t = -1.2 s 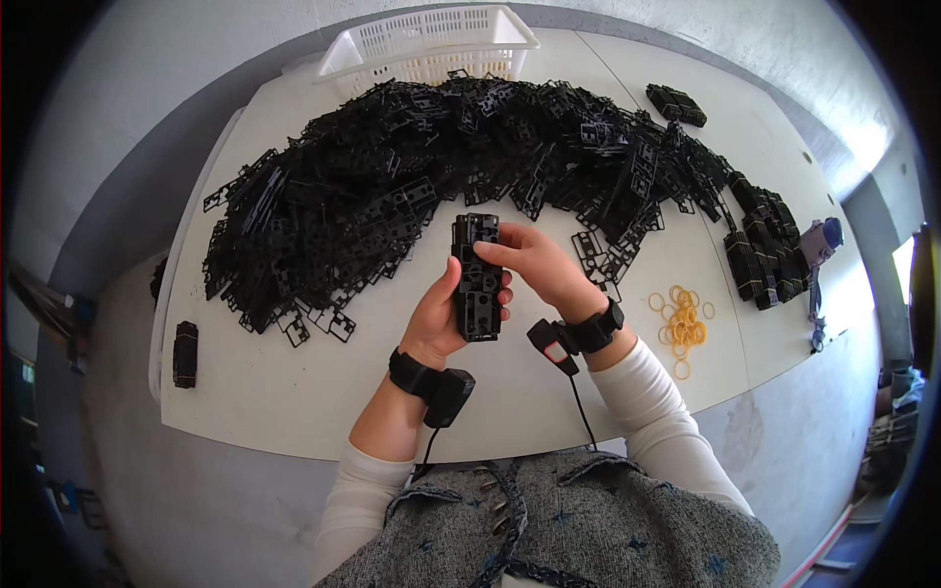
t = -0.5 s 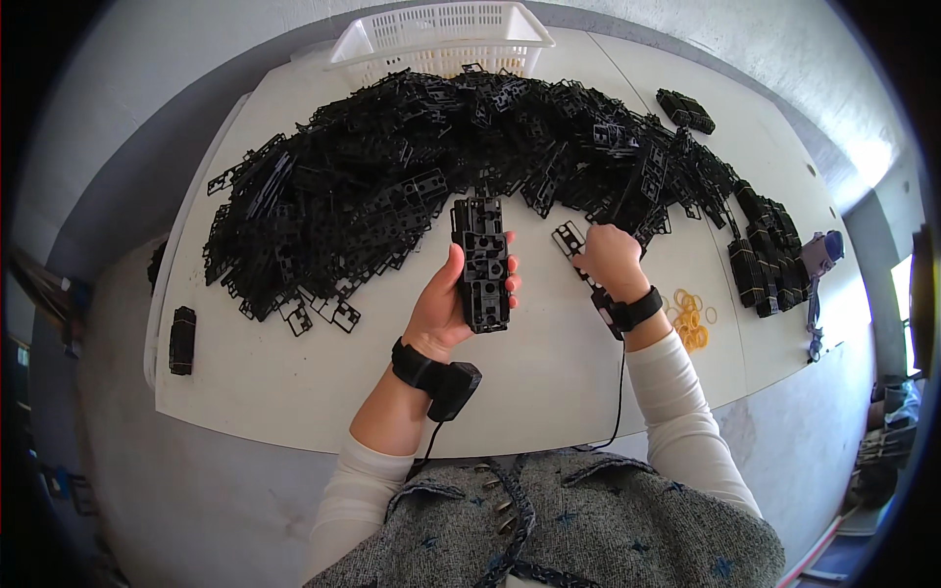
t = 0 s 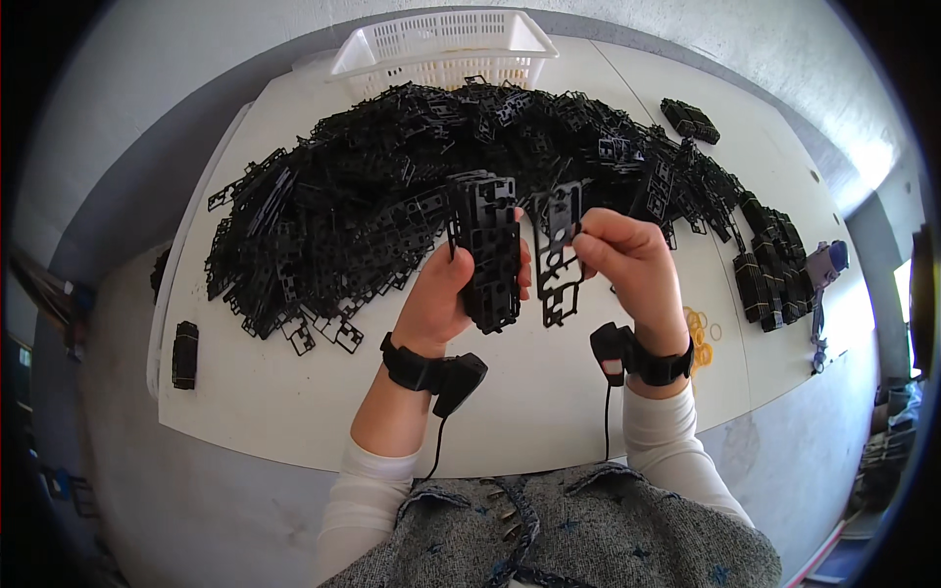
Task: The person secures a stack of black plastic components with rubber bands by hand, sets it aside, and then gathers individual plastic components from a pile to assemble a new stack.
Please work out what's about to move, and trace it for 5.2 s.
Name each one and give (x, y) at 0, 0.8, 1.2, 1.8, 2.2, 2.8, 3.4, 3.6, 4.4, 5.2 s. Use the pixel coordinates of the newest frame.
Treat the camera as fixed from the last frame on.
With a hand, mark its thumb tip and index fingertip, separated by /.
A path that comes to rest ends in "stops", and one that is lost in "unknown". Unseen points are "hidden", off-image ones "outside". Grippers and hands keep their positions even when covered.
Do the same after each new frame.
stack of black plastic components: (488, 253) (500, 263) (501, 264) (499, 265) (497, 260) (506, 267) (504, 267) (506, 269) (530, 295) (535, 253)
flat black plastic frame component: (560, 253) (531, 266) (526, 263) (523, 264) (528, 273) (520, 265) (517, 266) (517, 268) hidden hidden
left hand: (456, 248)/(515, 218) (481, 266)/(531, 243) (485, 264)/(535, 231) (476, 242)/(537, 236) (479, 245)/(529, 235) (470, 247)/(533, 238) (468, 256)/(534, 234) (474, 271)/(537, 241) (507, 289)/(562, 295) (551, 289)/(518, 238)
right hand: (574, 235)/(574, 246) (544, 257)/(550, 259) (540, 252)/(556, 261) (540, 247)/(553, 260) (539, 252)/(553, 262) (535, 251)/(550, 257) (536, 250)/(551, 260) (534, 251)/(551, 262) (545, 262)/(522, 206) (547, 265)/(548, 176)

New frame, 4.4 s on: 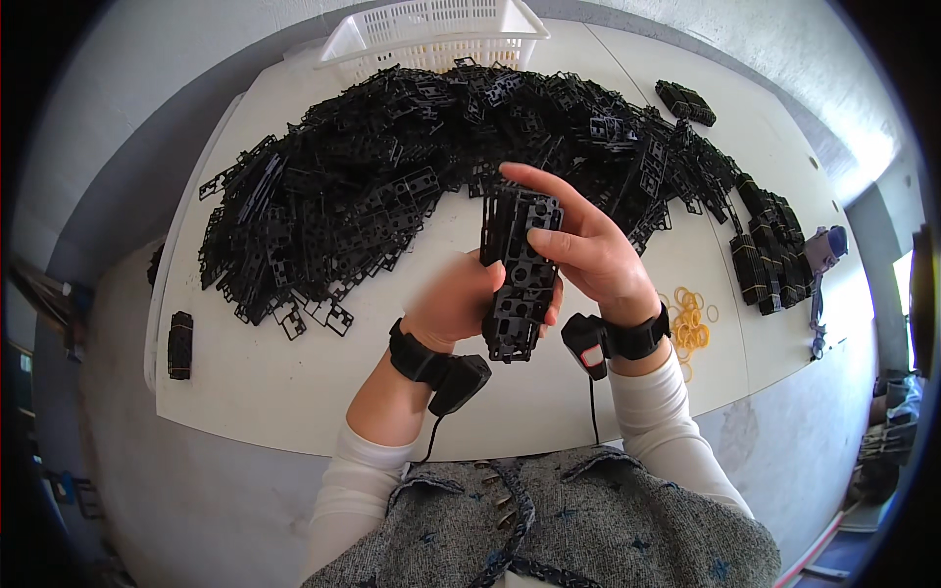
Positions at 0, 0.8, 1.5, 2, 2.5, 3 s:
stack of black plastic components: (519, 270) (524, 228) stops
left hand: (493, 263)/(553, 271) (542, 266)/(506, 213) (523, 252)/(499, 213) stops
right hand: (534, 236)/(510, 180) (536, 239)/(536, 149) (549, 247)/(534, 157) (582, 195)/(541, 160) (578, 204)/(545, 161) (576, 205)/(543, 160)

